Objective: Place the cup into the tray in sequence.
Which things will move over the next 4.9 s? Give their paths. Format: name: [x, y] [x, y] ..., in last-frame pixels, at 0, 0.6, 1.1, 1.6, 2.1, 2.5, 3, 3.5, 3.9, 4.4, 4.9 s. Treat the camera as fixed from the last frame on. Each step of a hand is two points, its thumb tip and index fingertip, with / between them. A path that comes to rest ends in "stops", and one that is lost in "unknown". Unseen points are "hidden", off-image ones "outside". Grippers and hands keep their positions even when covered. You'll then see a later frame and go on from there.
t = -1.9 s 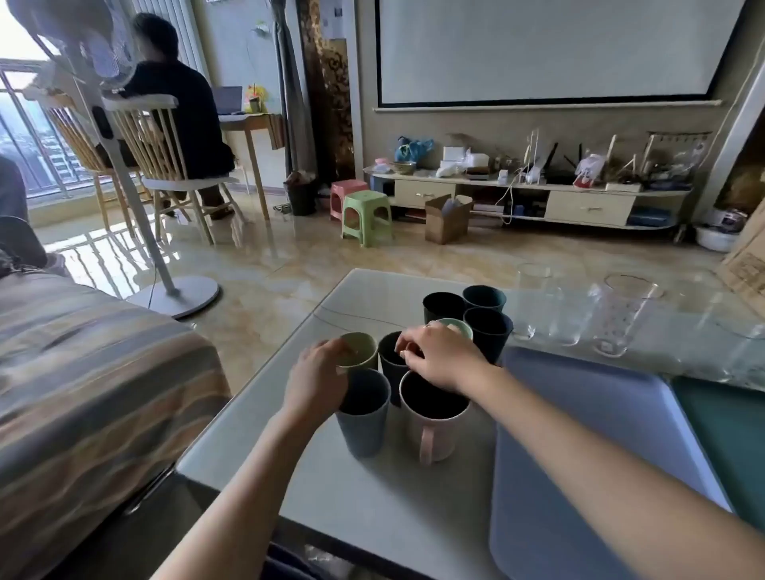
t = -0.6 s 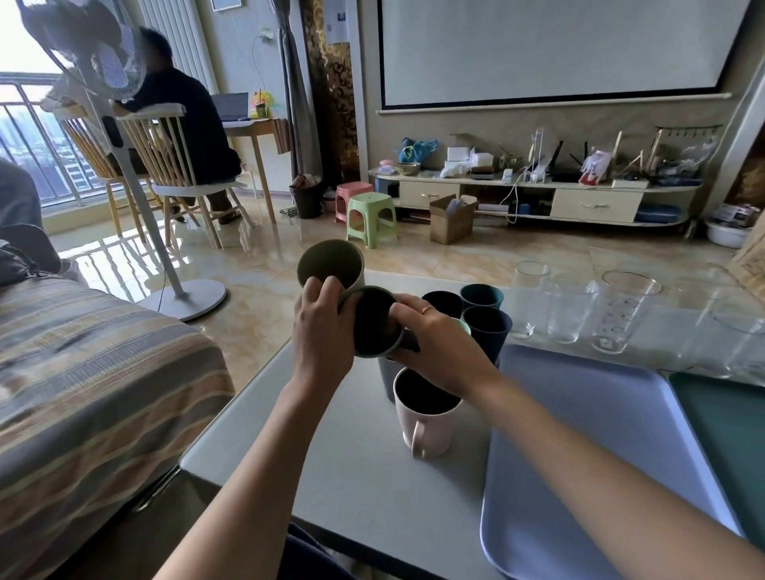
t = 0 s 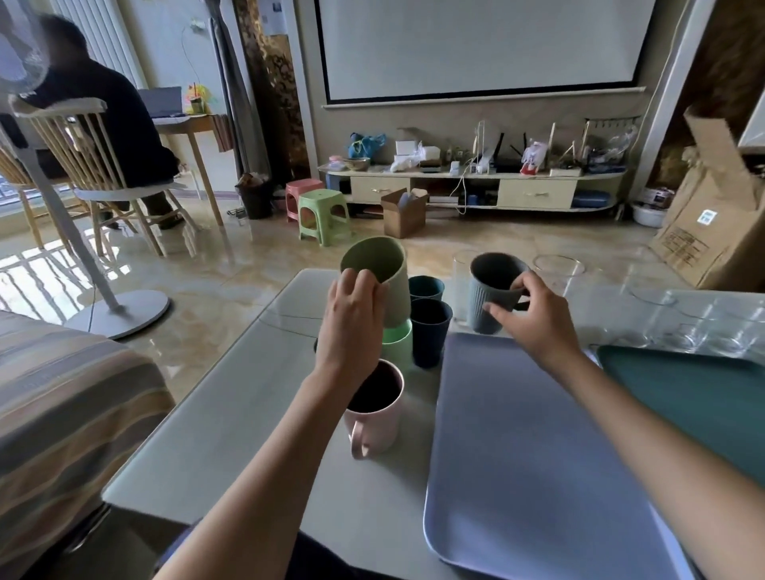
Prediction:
olive green ribbed cup: [378, 275] [411, 294] [421, 307] [449, 327] [479, 353] [475, 356] [473, 359] [473, 361] [473, 354] stops
blue-gray ribbed cup: [495, 291] [470, 328] [474, 327] [475, 313] stops
dark gray ribbed cup: [330, 355] [330, 355] [330, 355] [330, 355] [330, 355] [352, 346] [345, 345] [342, 346] [342, 350] [332, 309] [396, 314]
mint green cup: [397, 343] [397, 343] [397, 343] [397, 343] [397, 343] [397, 343] [397, 343] [397, 343] [397, 343] [382, 319] [483, 398]
left hand: [375, 284]/[372, 298] [411, 297]/[402, 307] [421, 309]/[410, 321] [450, 331]/[439, 345] [361, 344]/[383, 330] [340, 346]/[356, 333] [340, 355]/[350, 348] [336, 354]/[352, 350] [328, 360]/[346, 362] [325, 308]/[332, 301] [385, 316]/[392, 304]
right hand: [486, 305]/[509, 296] [472, 341]/[480, 331] [477, 337]/[486, 329] [432, 373]/[455, 319] [462, 371]/[491, 341] [458, 375]/[486, 345] [457, 382]/[488, 349] [462, 392]/[499, 334] [420, 355]/[406, 306] [419, 312]/[406, 311] [515, 414]/[507, 395]

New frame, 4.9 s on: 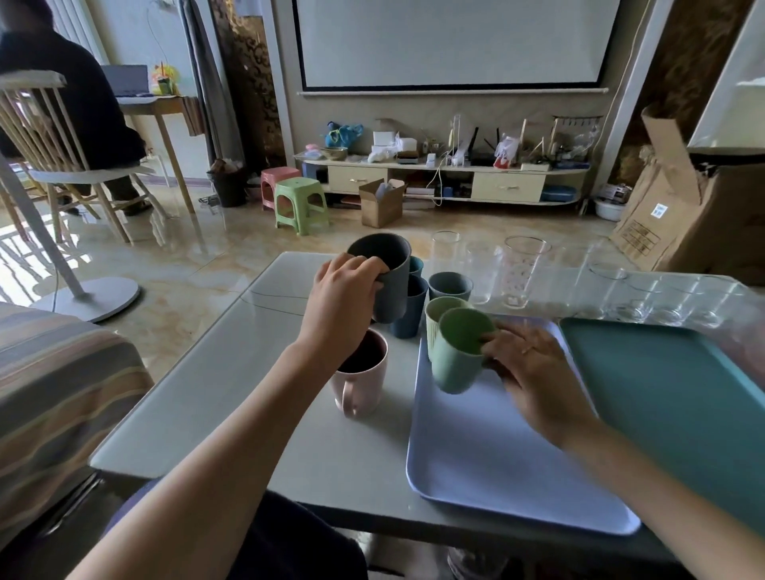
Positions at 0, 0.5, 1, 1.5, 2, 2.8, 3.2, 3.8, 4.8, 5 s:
dark gray ribbed cup: [382, 275] [414, 294] [477, 306] [466, 434] [458, 436] stops
mint green cup: [460, 349] [446, 367] [449, 360] stops
navy ribbed cup: [410, 307] [410, 307] [410, 307] [410, 307] [410, 307] [405, 296] [392, 301] [491, 229] [497, 305] [499, 292]
black ribbed cup: [364, 279] [364, 279] [364, 279] [364, 279] [364, 279] [372, 291] [359, 285] [392, 232] [453, 252] [476, 250]
left hand: [372, 279]/[378, 269] [397, 301]/[405, 292] [452, 311]/[463, 287] [374, 371]/[381, 349] [375, 368]/[375, 361] [365, 283]/[375, 267] [348, 279]/[353, 280] [377, 237]/[378, 221] [438, 253]/[443, 241] [460, 252]/[466, 239]
right hand: [488, 369]/[481, 351] [473, 388]/[459, 361] [441, 344]/[474, 294] [440, 469]/[469, 405] [448, 487]/[468, 405] [402, 287]/[402, 279] [395, 292]/[394, 294] [506, 232]/[500, 223] [503, 296]/[501, 283] [491, 299]/[495, 254]

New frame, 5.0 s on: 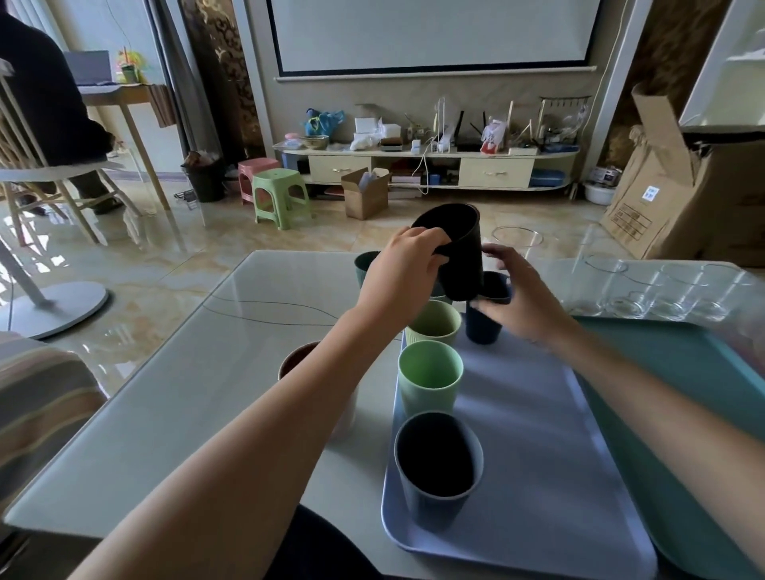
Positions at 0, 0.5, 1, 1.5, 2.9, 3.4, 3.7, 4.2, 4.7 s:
black ribbed cup: [454, 250] [506, 311] [499, 346] [491, 361] stops
teal ribbed cup: [366, 267] [366, 267] [366, 267] [366, 267] [350, 278] [463, 256] [529, 350] [523, 425] [525, 430]
pink mug with handle: [317, 385] [317, 385] [317, 385] [317, 385] [328, 357] [324, 366] [327, 364] [326, 362] [344, 354]
left hand: [437, 252]/[444, 236] [392, 296]/[416, 269] [378, 332]/[400, 310] [358, 336]/[376, 340] [320, 309]/[322, 306] [354, 321]/[338, 326] [341, 354]/[332, 362] [347, 360]/[351, 346] [335, 334]/[342, 348]
right hand: [476, 303]/[479, 251] [480, 346]/[509, 298] [475, 379]/[502, 344] [527, 389]/[527, 342] [378, 266]/[364, 272] [503, 267]/[482, 241] [567, 355]/[531, 333] [542, 406]/[508, 386] [520, 405]/[505, 371]

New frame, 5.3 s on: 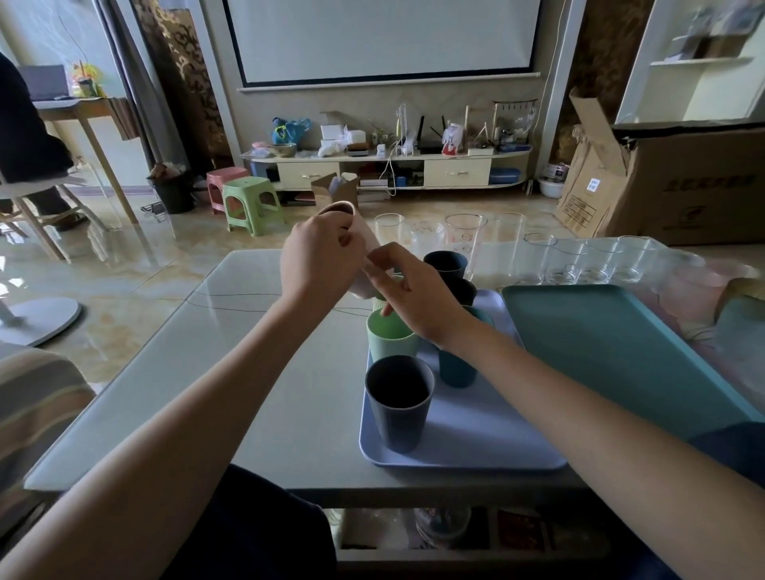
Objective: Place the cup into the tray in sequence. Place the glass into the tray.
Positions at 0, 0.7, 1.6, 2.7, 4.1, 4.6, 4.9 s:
pink mug with handle: [355, 249] [489, 281] [480, 398] [477, 401] [409, 375] stops
lavender plastic tray: [458, 377] [458, 377] [458, 377] [458, 377] [388, 364] stops
left hand: [345, 234]/[353, 226] [400, 237]/[412, 227] [399, 339]/[405, 336] [383, 343]/[376, 357] [297, 391]/[299, 397] [304, 346]/[299, 356] [300, 350]/[298, 354]
right hand: [366, 265]/[365, 266] [558, 286]/[547, 318] [529, 423]/[513, 446] [522, 426]/[521, 460] [462, 422]/[483, 425] [462, 233]/[466, 223] [471, 233]/[469, 243]

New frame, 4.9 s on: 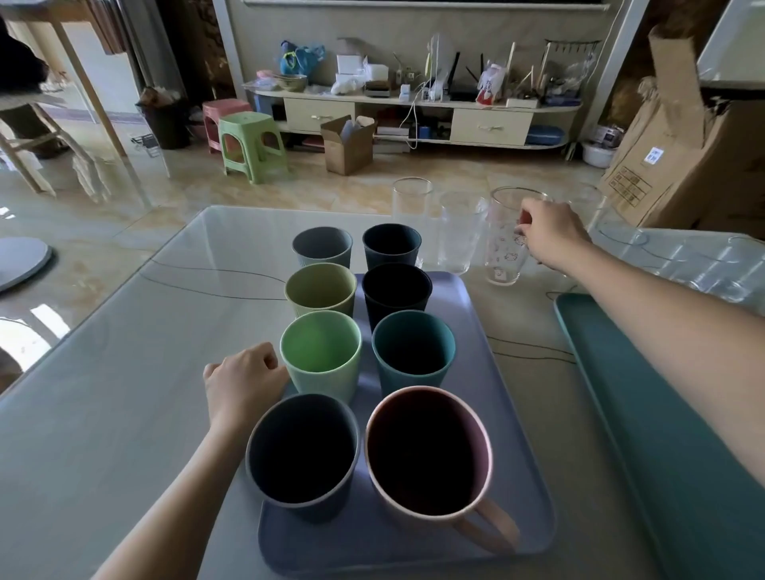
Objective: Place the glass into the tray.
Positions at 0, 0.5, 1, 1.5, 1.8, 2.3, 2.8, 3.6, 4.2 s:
clear glass with pink print: [512, 237] [476, 240] [453, 254] [456, 241] stops
textured clear glass: [459, 232] [459, 232] [459, 232] [459, 232] [468, 227] [521, 230] [494, 287] [468, 297] [468, 288]
left hand: [271, 371]/[270, 371] [275, 360]/[271, 372] [276, 358]/[272, 373] [276, 361]/[270, 374] [271, 367]/[271, 372] [276, 358]/[271, 372] [282, 359]/[269, 381] [282, 356]/[272, 380] [281, 352]/[273, 377]
right hand: [529, 218]/[523, 233] [507, 232]/[501, 235] [476, 245]/[472, 248] [512, 219]/[476, 199] [491, 221]/[477, 226] [539, 216]/[533, 221] [519, 279]/[527, 288] [521, 277]/[478, 262] [391, 196]/[402, 192]

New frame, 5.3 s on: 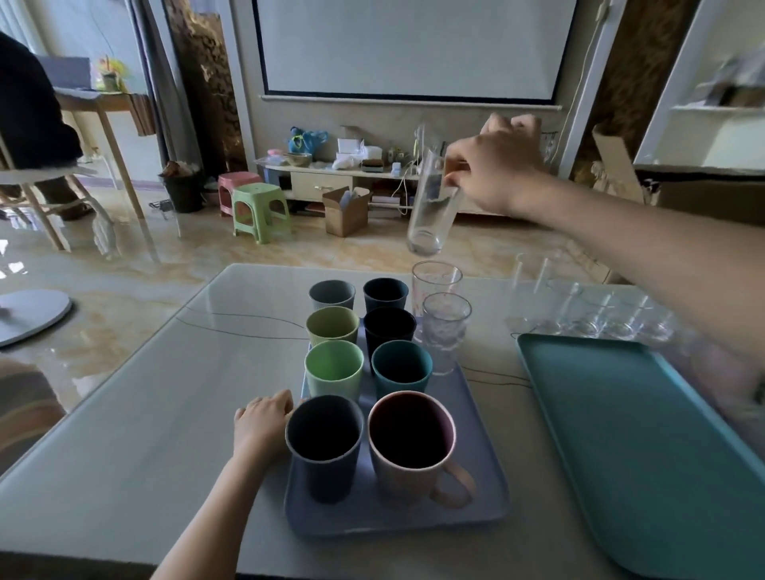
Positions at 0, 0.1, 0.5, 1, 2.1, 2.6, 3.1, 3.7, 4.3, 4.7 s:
tall clear glass: [435, 201] [453, 217] [496, 348] [455, 372] stops
thin tall clear glass: [527, 291] [527, 291] [527, 291] [527, 291] [530, 291] [525, 293] [560, 356] [503, 423] stops
left hand: [297, 398]/[288, 410] [294, 414]/[290, 415] [292, 442]/[289, 449] [293, 444]/[284, 460] unknown
right hand: [441, 168]/[448, 166] [462, 186]/[466, 182] [500, 323]/[501, 325] [460, 354]/[461, 354] [531, 271]/[531, 258] [525, 276]/[527, 280] [572, 351]/[584, 355] [503, 435]/[515, 435] [554, 442]/[562, 445] [503, 481]/[519, 505]

